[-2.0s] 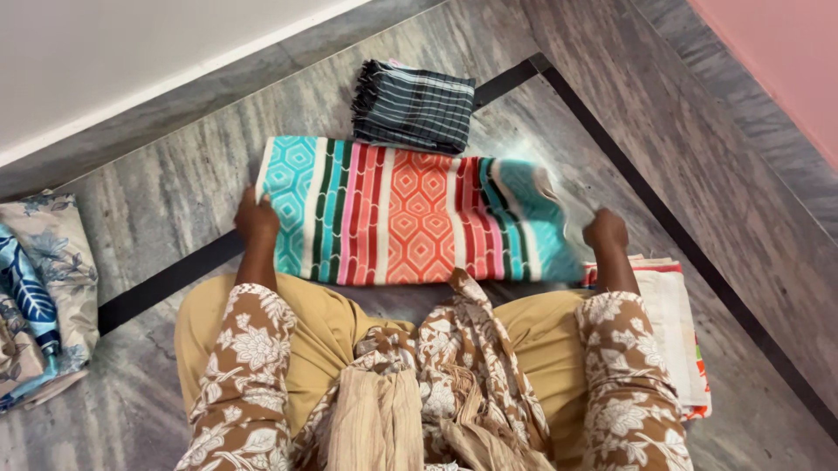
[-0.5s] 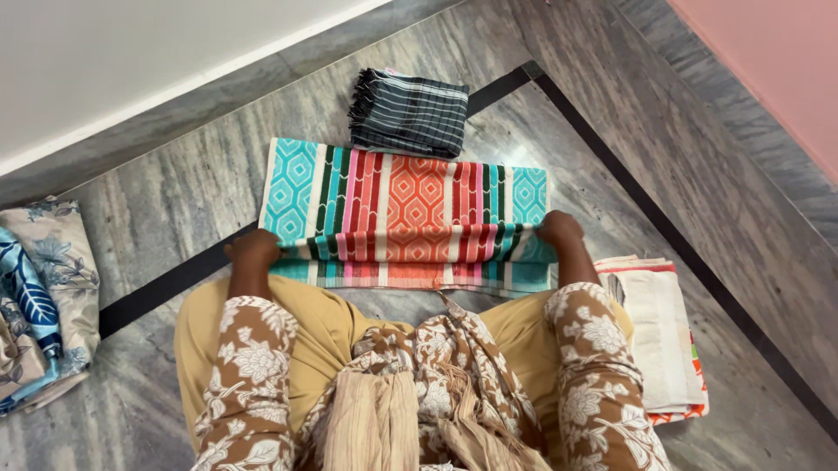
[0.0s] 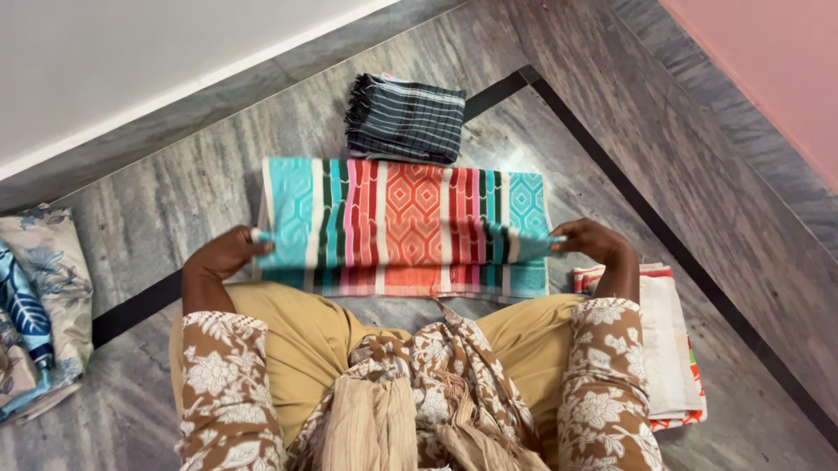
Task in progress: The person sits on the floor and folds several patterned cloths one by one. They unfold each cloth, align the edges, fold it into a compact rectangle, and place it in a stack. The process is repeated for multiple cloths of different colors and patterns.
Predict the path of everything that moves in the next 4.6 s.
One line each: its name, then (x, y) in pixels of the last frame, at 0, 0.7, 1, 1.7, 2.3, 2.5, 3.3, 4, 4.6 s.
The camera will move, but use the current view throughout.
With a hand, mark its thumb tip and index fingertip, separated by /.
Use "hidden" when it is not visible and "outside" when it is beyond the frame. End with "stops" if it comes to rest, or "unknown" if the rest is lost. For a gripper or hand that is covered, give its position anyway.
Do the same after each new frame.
teal and coral geometric striped towel: (406, 228) (394, 238) (393, 237) (392, 235) (392, 232) (393, 231) (392, 234) (403, 244) (465, 126)
left hand: (274, 248)/(277, 249) (347, 217)/(341, 218) (402, 243)/(400, 234) (398, 245)/(400, 232) (398, 244)/(400, 234) (397, 243)/(399, 233) (414, 254)/(416, 247) (399, 286)/(405, 277) (86, 107)/(112, 53)
right hand: (557, 249)/(552, 244) (476, 192)/(487, 190) (417, 235)/(416, 223) (414, 238)/(412, 227) (408, 242)/(411, 238) (407, 243)/(413, 239) (430, 242)/(416, 228) (469, 204)/(462, 193) (761, 52)/(781, 35)

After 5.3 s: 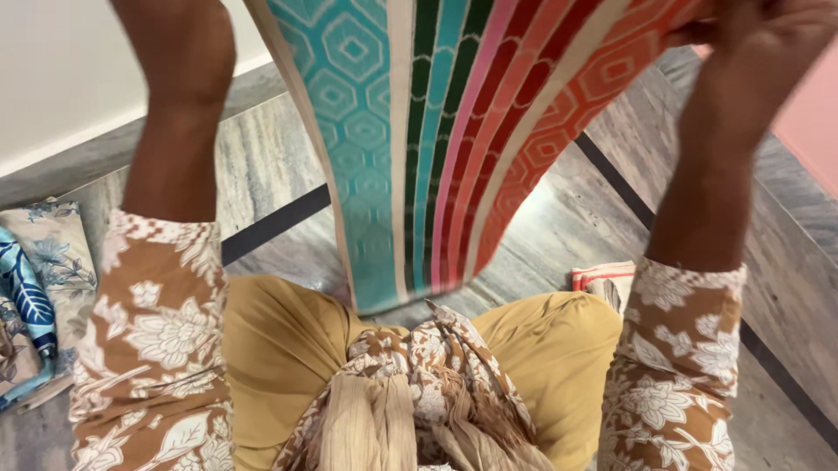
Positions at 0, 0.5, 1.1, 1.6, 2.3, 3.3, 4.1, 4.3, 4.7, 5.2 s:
teal and coral geometric striped towel: (445, 131) (424, 217) (392, 251) (402, 241) (401, 229) (388, 230) (401, 161) (413, 93) (418, 96) (410, 125)
left hand: outside (226, 177)/(235, 178) (294, 206)/(333, 225) (341, 245)/(346, 240) (337, 250)/(331, 217) (330, 197)/(322, 198) (336, 155)/(339, 158) (351, 91)/(331, 81) (396, 171)/(406, 130) (368, 217)/(370, 204)
right hand: outside (611, 227)/(610, 215) (477, 242)/(467, 256) (483, 237)/(478, 234) (483, 255)/(482, 230) (464, 217)/(476, 211) (471, 173)/(477, 163) (480, 113)/(506, 91) (430, 168)/(438, 128) (487, 217)/(499, 192)

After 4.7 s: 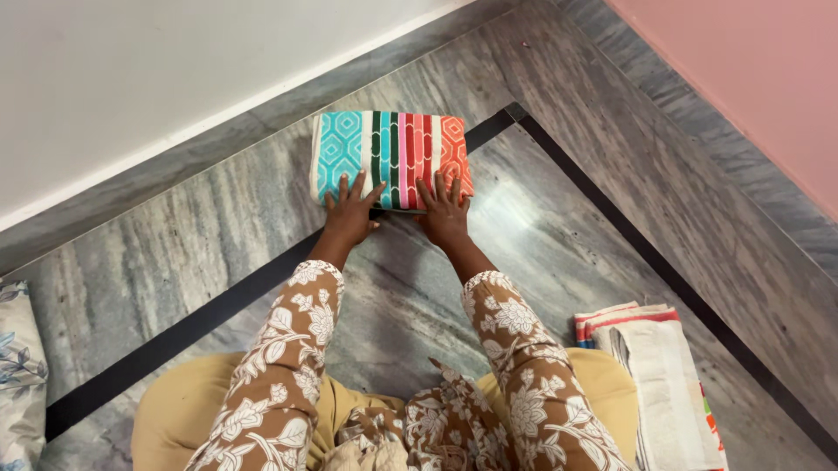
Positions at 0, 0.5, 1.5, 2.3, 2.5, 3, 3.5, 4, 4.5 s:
teal and coral geometric striped towel: (392, 160) (388, 200) stops
off-white towel: (661, 390) (661, 390) (680, 385) (445, 299) (383, 301) (391, 299) (369, 295) (351, 302) (384, 294)
left hand: (377, 228)/(384, 184) (350, 282)/(351, 267) (360, 326)/(357, 309) (344, 308)/(334, 289) (390, 353)/(362, 298) (408, 340)/(403, 320) (284, 324)/(261, 324) (353, 349)/(359, 305) (374, 334)/(357, 300)
right hand: (413, 220)/(418, 179) (478, 267)/(488, 237) (617, 352)/(645, 346) (494, 353)/(467, 340) (461, 330)/(458, 311) (430, 309)/(452, 293) (427, 311)/(432, 273) (407, 347)/(376, 326) (580, 313)/(584, 279)

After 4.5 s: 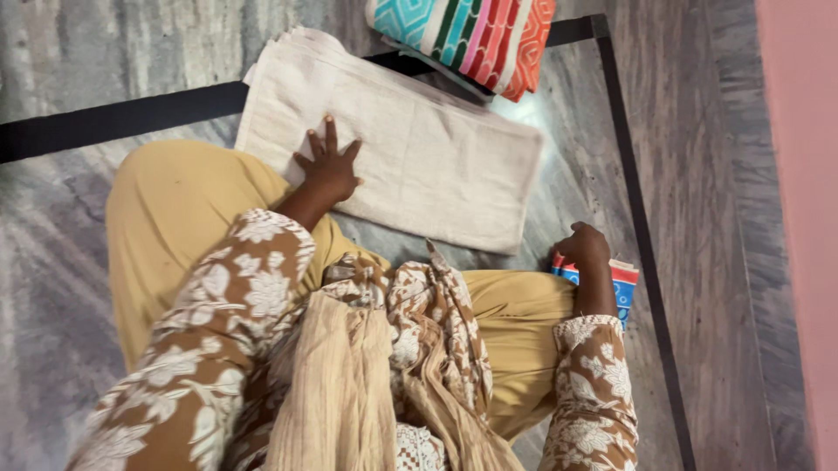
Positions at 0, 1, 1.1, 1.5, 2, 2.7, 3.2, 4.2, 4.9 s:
off-white towel: (390, 147) (401, 158) (400, 158) (404, 149) (390, 157) (370, 155) (376, 154) (526, 116) (503, 116)
left hand: (362, 181)/(360, 139) (360, 114)/(351, 101) (380, 126)/(373, 104) (454, 236)/(473, 201) (354, 112)/(347, 94) (301, 86)/(277, 68) (288, 109)/(275, 99) outside outside
right hand: (556, 254)/(574, 228) (537, 182)/(550, 172) (527, 182)/(538, 175) (462, 236)/(454, 216) (505, 236)/(518, 203) (472, 194)/(491, 156) (511, 165)/(518, 157) outside outside

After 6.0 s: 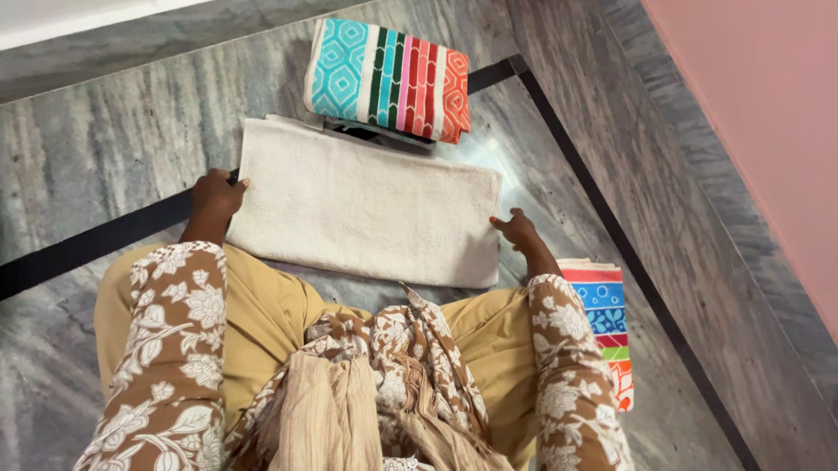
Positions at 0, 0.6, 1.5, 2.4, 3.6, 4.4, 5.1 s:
off-white towel: (367, 207) (372, 202) (358, 201) (377, 204) (376, 214) (435, 44) (398, 72)
left hand: (252, 178)/(228, 173) (279, 229)/(256, 225) (322, 215)/(306, 175) (381, 245)/(373, 189) (339, 231)/(294, 242) (371, 60)/(341, 24) (341, 186)/(349, 159)
right hand: (490, 218)/(512, 211) (472, 227)/(487, 217) (377, 234)/(382, 216) (414, 192)/(412, 203) (421, 196)/(453, 185) (497, 76)/(522, 67) (446, 187)/(461, 153)

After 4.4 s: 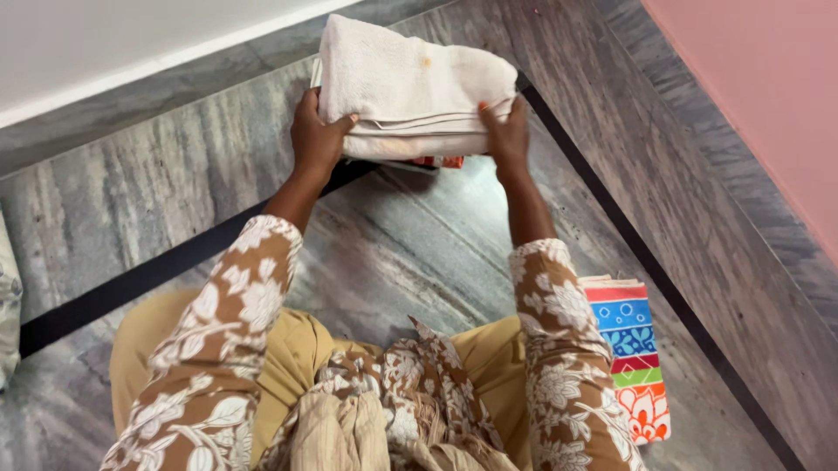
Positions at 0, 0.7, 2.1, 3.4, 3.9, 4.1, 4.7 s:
off-white towel: (416, 92) (386, 121) stops
blue and orange floral towel: (626, 351) (626, 351) (579, 202) (401, 259) (372, 247) (397, 247) (413, 239)
left hand: (355, 117)/(324, 89) (343, 235)/(349, 207) (351, 265)/(344, 240) (372, 276)/(375, 284) (236, 274)/(260, 251) (256, 243)/(220, 241) (353, 297)/(365, 281)
right hand: (478, 113)/(503, 101) (446, 222)/(457, 187) (620, 225)/(627, 210) (451, 233)/(463, 246) (460, 254)/(469, 256) (479, 256)/(487, 254) (515, 241)/(521, 233)

